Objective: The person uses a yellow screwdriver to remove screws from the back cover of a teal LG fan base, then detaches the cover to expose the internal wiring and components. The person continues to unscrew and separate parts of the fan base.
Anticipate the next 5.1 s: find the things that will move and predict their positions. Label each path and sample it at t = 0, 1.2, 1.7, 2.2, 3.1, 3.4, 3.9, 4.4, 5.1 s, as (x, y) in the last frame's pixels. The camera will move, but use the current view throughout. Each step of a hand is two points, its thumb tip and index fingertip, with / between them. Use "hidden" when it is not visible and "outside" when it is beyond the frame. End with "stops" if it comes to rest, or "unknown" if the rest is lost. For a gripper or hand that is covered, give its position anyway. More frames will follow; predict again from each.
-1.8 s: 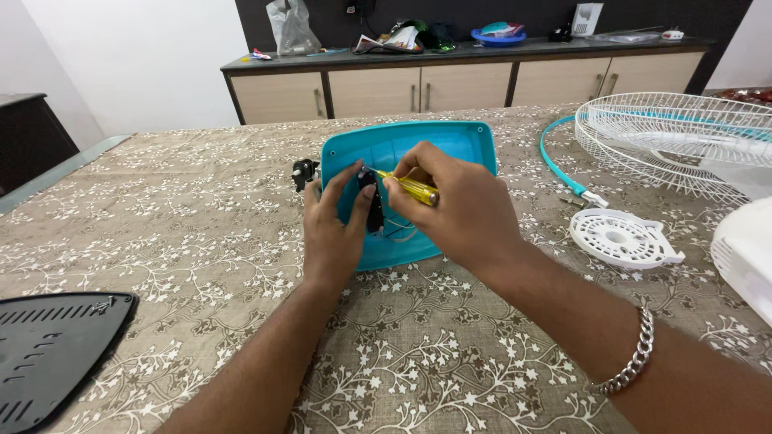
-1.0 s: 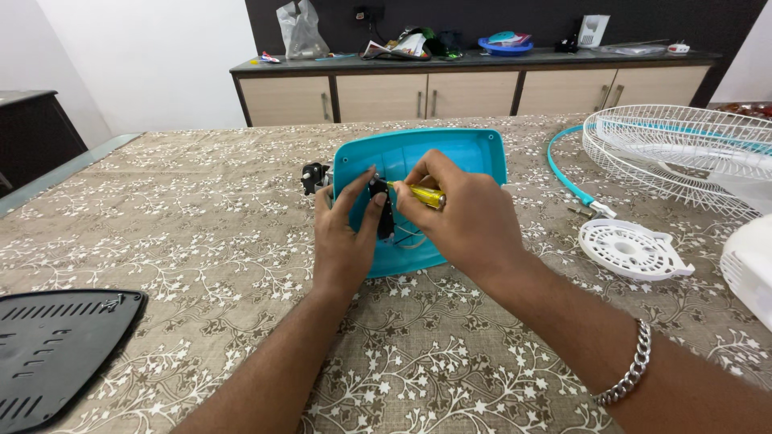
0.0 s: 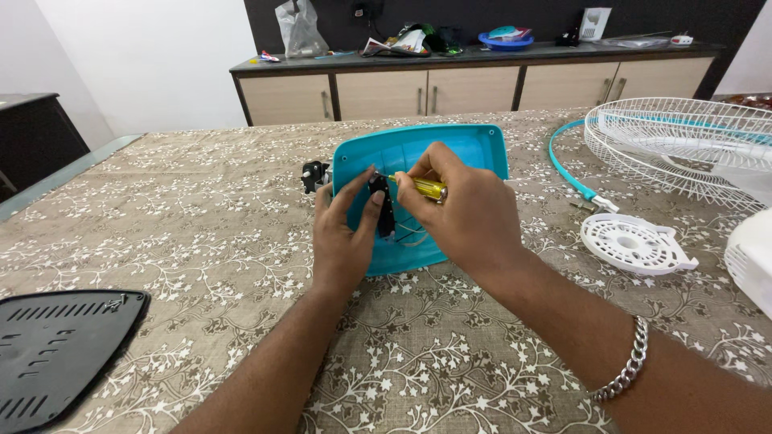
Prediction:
yellow screwdriver: (420, 187) (404, 168) (395, 186) (391, 188) (396, 184) (381, 185) (380, 182) (391, 200) (402, 204)
right hand: (398, 181)/(422, 179) (389, 178)/(399, 150) (388, 203)/(395, 181) (382, 203)/(374, 164) (392, 206)/(367, 182) (381, 213)/(367, 189) (377, 208)/(362, 180) (380, 204)/(367, 184) (384, 211)/(371, 188)

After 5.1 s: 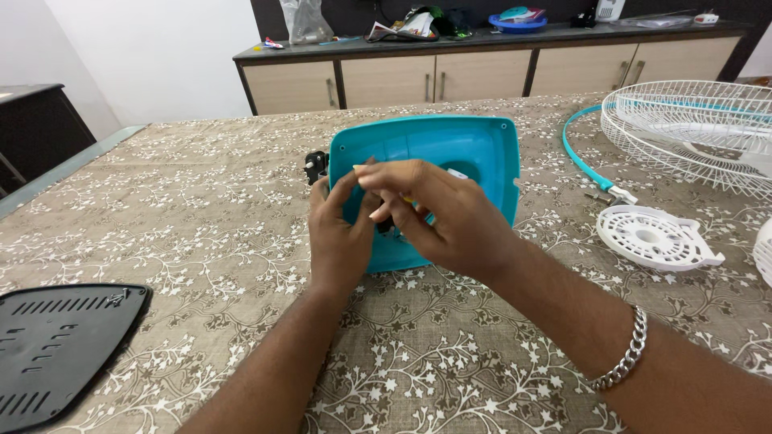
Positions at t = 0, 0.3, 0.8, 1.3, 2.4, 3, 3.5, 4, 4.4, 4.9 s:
yellow screwdriver: (405, 199) (394, 192) (386, 193) (385, 179) (423, 224) (404, 255) (405, 254) (406, 253) (407, 252) (419, 232)
small metal screw: hidden (374, 169) (374, 169) hidden (374, 163) hidden hidden hidden hidden (65, 391)
left hand: (374, 190)/(368, 164) (380, 190)/(369, 158) (370, 189)/(369, 160) (377, 187)/(368, 161) (377, 169)/(359, 174) (365, 164)/(343, 168) (361, 152)/(344, 163) (214, 241)/(206, 244) (87, 355)/(77, 361) (85, 283)/(75, 277)
right hand: (387, 207)/(373, 182) (375, 215)/(365, 179) (377, 221)/(369, 203) (396, 200)/(367, 164) (398, 231)/(400, 206) (382, 266)/(381, 245) (383, 266)/(384, 245) (385, 265)/(385, 246) (389, 263)/(389, 245) (399, 244)/(403, 214)

